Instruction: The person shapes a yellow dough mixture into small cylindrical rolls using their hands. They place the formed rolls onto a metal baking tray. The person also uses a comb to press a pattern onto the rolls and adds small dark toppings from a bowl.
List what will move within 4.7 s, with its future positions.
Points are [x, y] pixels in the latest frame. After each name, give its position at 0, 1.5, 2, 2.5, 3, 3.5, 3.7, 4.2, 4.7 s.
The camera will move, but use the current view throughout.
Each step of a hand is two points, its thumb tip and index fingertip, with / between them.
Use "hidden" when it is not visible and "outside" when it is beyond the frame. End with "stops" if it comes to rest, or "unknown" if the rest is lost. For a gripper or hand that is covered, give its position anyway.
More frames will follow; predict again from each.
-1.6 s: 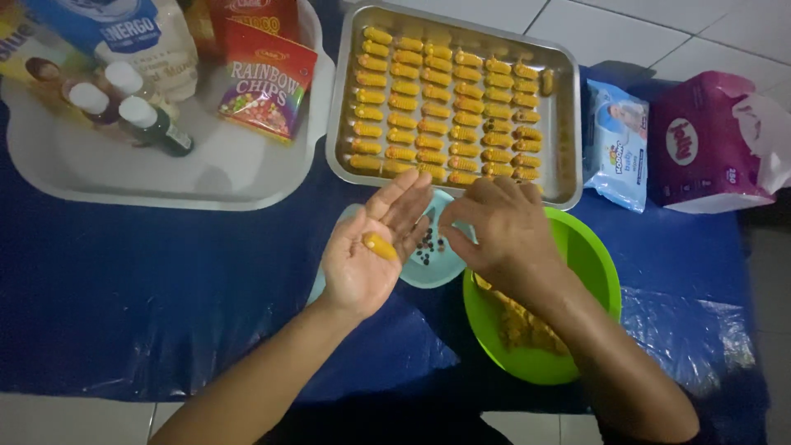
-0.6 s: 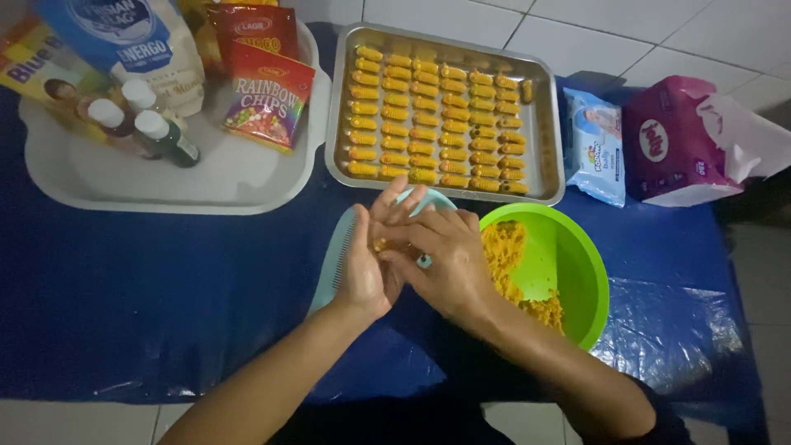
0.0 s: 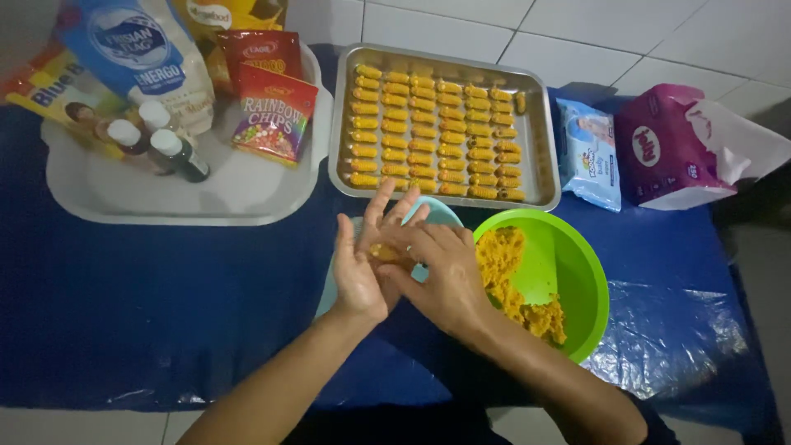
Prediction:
yellow dough roll: [386, 252] hidden [520, 131] stops
left hand: [336, 213]/[389, 181] [328, 213]/[386, 177] [331, 208]/[387, 176] [335, 206]/[392, 175] [351, 219]/[403, 191] [473, 345]/[488, 314] [499, 376]/[514, 350] [490, 342]/[503, 330] [527, 291]/[537, 277]
right hand: [378, 266]/[387, 247] [530, 138]/[539, 112] [530, 131]/[528, 105] [528, 123]/[528, 105] [536, 227]/[534, 220] [516, 269]/[530, 259] [518, 260]/[530, 264] [527, 266]/[531, 250] [529, 270]/[535, 252]

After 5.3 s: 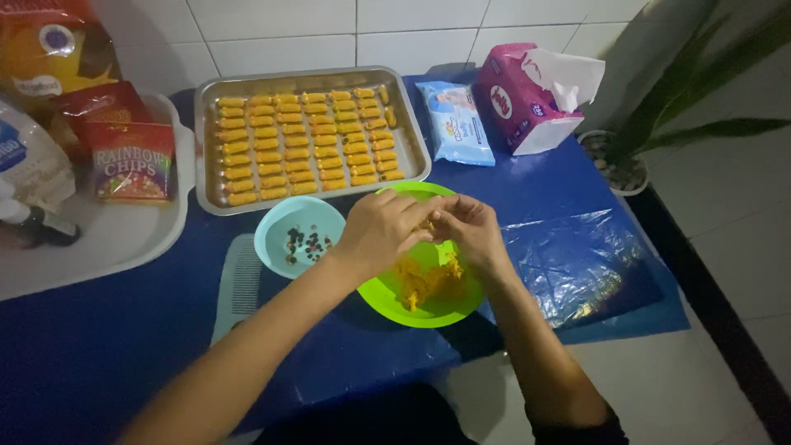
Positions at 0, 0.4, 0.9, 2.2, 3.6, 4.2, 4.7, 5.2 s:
left hand: [429, 236]/[436, 203] [427, 219]/[435, 207] [395, 242]/[395, 224] [414, 244]/[426, 215] [411, 208]/[447, 197] [378, 199]/[446, 188] [358, 208]/[423, 198] [350, 203]/[399, 197]
right hand: [428, 214]/[429, 207] [425, 222]/[424, 213] [425, 224]/[423, 218] [428, 239]/[435, 203] [410, 290]/[410, 192] [407, 274]/[406, 184] [382, 305]/[362, 196] [370, 234]/[375, 138]

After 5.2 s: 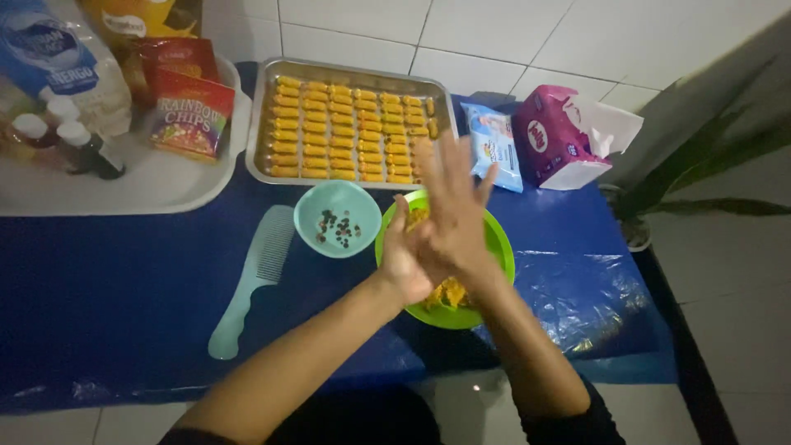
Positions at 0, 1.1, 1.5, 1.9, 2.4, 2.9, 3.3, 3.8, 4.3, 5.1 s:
yellow dough roll: hidden hidden [429, 235] [421, 247] [458, 244] [457, 246] [462, 222] [410, 212] [406, 215] [398, 218]
light blue comb: [253, 278] [253, 278] [253, 278] [253, 278] [253, 278] [239, 276] [391, 226] [423, 237] [387, 235] [414, 251]
left hand: [396, 197]/[444, 200] [424, 215]/[457, 207] [427, 222]/[455, 204] [430, 224]/[444, 194] [280, 241]/[270, 199] [260, 231]/[252, 209] [360, 216]/[356, 178] [396, 241]/[403, 204] [393, 253]/[383, 211] [380, 246]/[381, 209]
right hand: [423, 224]/[440, 141] [388, 269]/[401, 182] [472, 220]/[474, 216] [427, 255]/[431, 244] [457, 250]/[465, 236] [452, 253]/[459, 240] [456, 229]/[459, 217] [424, 223]/[415, 206] [367, 230]/[381, 165] [408, 228]/[410, 201]

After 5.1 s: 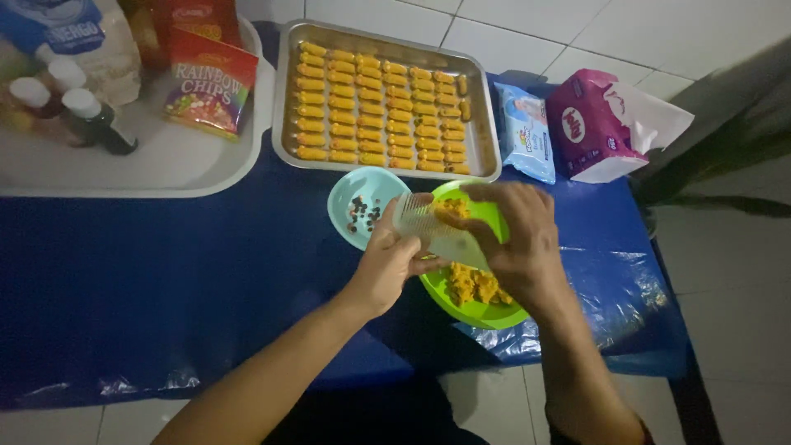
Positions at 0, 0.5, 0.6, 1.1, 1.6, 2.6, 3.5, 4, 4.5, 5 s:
yellow dough roll: [452, 210] [442, 211] [448, 209] [428, 230] [378, 226] [303, 188] [304, 190] [311, 189] [321, 200] hidden
light blue comb: [462, 244] [442, 257] [402, 262] [299, 270] stops
left hand: [424, 236]/[423, 194] [398, 242]/[400, 193] [356, 241]/[353, 186] [264, 229]/[257, 185] [371, 204]/[400, 171] [284, 145]/[331, 140] [256, 141]/[333, 145] [300, 164]/[334, 140] [317, 176]/[349, 153] [307, 174]/[333, 154]
right hand: [463, 221]/[467, 193] [453, 221]/[449, 205] [454, 222]/[453, 205] [434, 241]/[436, 224] [381, 242]/[382, 214] [376, 168]/[387, 178] [362, 192]/[376, 196] [359, 185]/[358, 178] [321, 187]/[320, 180] [320, 191]/[321, 196]

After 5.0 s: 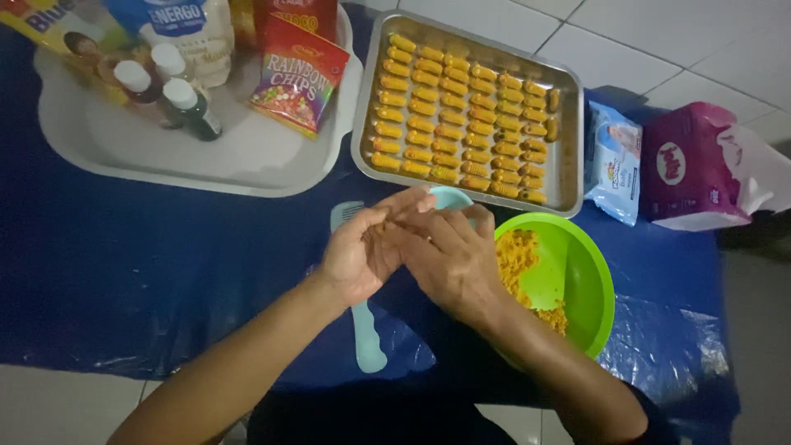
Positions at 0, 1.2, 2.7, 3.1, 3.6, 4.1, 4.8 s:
yellow dough roll: hidden [388, 227] [378, 233] [377, 232] [389, 232] [527, 182] [560, 159]
left hand: [387, 208]/[417, 188] [364, 194]/[416, 175] [363, 203]/[404, 179] [359, 204]/[403, 178] [367, 206]/[407, 169] [373, 207]/[413, 166] [365, 193]/[415, 177]
right hand: [403, 239]/[402, 242] [429, 229]/[440, 228] [383, 232]/[394, 230] [380, 238]/[383, 234] [395, 244]/[402, 225] [523, 177]/[530, 159] [580, 151]/[582, 150]

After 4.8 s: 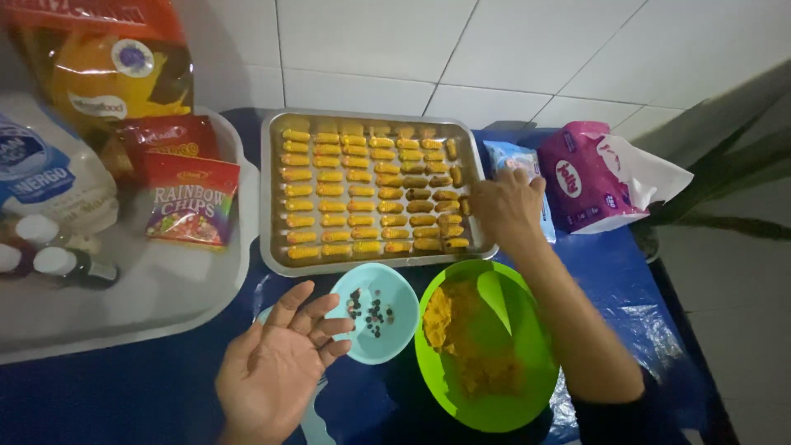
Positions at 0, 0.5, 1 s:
right hand: [480, 197]/[482, 193] [466, 202]/[464, 187] [466, 201]/[467, 190]

